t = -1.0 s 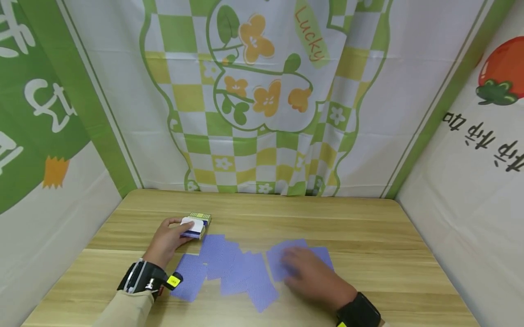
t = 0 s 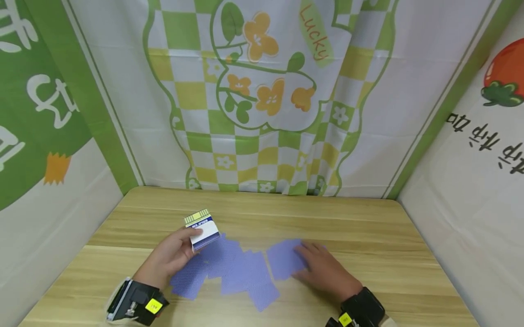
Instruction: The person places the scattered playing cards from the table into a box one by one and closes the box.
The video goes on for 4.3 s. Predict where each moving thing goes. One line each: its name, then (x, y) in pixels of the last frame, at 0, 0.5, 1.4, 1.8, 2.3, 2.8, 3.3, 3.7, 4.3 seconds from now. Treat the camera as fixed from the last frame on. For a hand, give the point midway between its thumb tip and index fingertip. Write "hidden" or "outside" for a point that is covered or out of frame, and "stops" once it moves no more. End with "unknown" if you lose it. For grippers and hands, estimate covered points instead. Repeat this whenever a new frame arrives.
blue, yellow and white card box: (201, 229) (215, 239) (222, 240) (223, 240) (223, 238) (226, 240) (231, 240) stops
blue-backed playing card: (283, 261) (280, 256) (270, 260) (268, 261) (257, 269) (242, 266) (237, 259) (236, 257) (233, 259)
left hand: (195, 226) (208, 235) (215, 236) (215, 234) (214, 231) (217, 232) (223, 234) stops
right hand: (286, 257) (275, 255) (262, 263) (257, 261) (257, 265) (244, 266) (237, 263) (233, 261) (229, 261)

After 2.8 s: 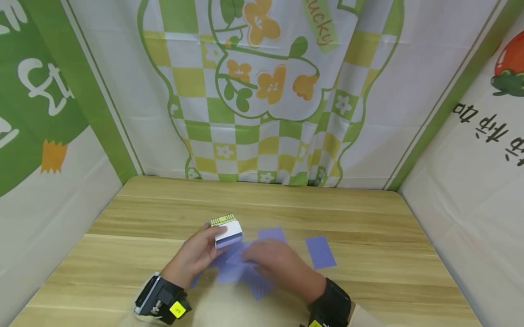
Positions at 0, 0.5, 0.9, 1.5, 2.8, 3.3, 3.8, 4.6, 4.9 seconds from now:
blue, yellow and white card box: (226, 231) (230, 231) (230, 230) (231, 230) (237, 239) (232, 238) (224, 239) (209, 235) (210, 236)
blue-backed playing card: (241, 257) (236, 250) (235, 248) (232, 251) hidden hidden hidden hidden hidden
left hand: (216, 223) (223, 226) (225, 224) (225, 225) (230, 231) (222, 230) (215, 229) (200, 226) (200, 227)
right hand: (243, 257) (236, 254) (232, 252) (229, 252) (238, 237) (257, 238) (294, 247) (309, 254) (301, 246)

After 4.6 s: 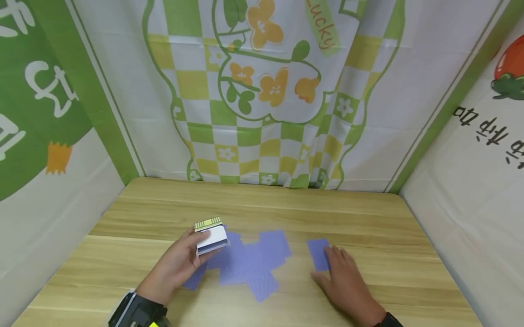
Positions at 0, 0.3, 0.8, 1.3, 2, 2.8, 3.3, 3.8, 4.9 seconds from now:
blue, yellow and white card box: (211, 236) (211, 237) (213, 239) (214, 241) (215, 243) (216, 243) stops
blue-backed playing card: (320, 254) (315, 254) (305, 253) (296, 259) (294, 258) (297, 261) (298, 264) (303, 270) (304, 269)
right hand: (310, 256) (302, 248) (295, 251) (284, 260) (282, 251) (285, 254) stops

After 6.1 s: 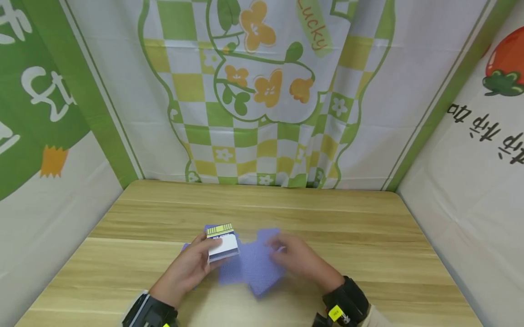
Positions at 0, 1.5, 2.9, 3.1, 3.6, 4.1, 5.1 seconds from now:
blue-backed playing card: (264, 268) (236, 257) (237, 254) hidden hidden hidden hidden
right hand: (261, 249) (237, 259) (232, 247) (237, 236) (239, 252) (239, 253) (261, 249)

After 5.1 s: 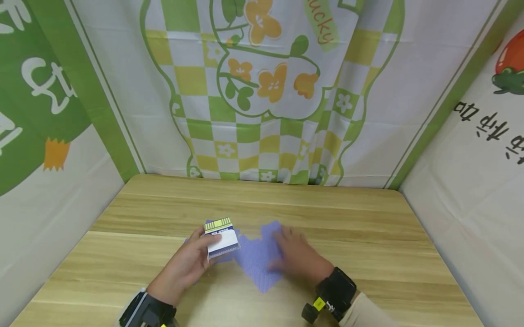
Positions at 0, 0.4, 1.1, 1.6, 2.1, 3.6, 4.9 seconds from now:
blue, yellow and white card box: (221, 238) (222, 238) (219, 236) (216, 234) (216, 233) (219, 227) (227, 234)
blue-backed playing card: (264, 270) (262, 270) (269, 263) (273, 252) (274, 247) (235, 259) (232, 253)
right hand: (263, 246) (261, 257) (268, 249) (266, 242) (269, 241) (236, 259) (228, 251)

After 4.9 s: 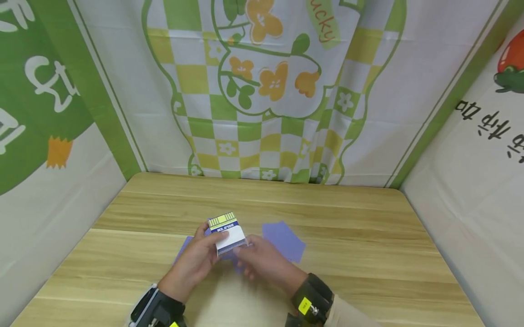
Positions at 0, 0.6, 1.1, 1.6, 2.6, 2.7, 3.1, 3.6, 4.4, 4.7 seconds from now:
blue, yellow and white card box: (228, 233) (218, 234) (216, 236) (216, 237) (218, 238) (218, 239) (218, 239) (219, 239) (223, 236) (223, 235)
blue-backed playing card: hidden (274, 260) (276, 260) (281, 253) (291, 242) (291, 242) (282, 243) (261, 254) (237, 274) (238, 270)
blue-backed playing card: (284, 240) (284, 240) (275, 233) (279, 230) (285, 222) stops
left hand: (213, 225) (204, 226) (202, 228) (203, 228) (204, 229) (204, 229) (205, 229) (205, 229) (209, 228) (210, 228)
right hand: (229, 249) (265, 244) (274, 243) (278, 240) (288, 234) (287, 235) (277, 238) (256, 253) (234, 268) (235, 265)

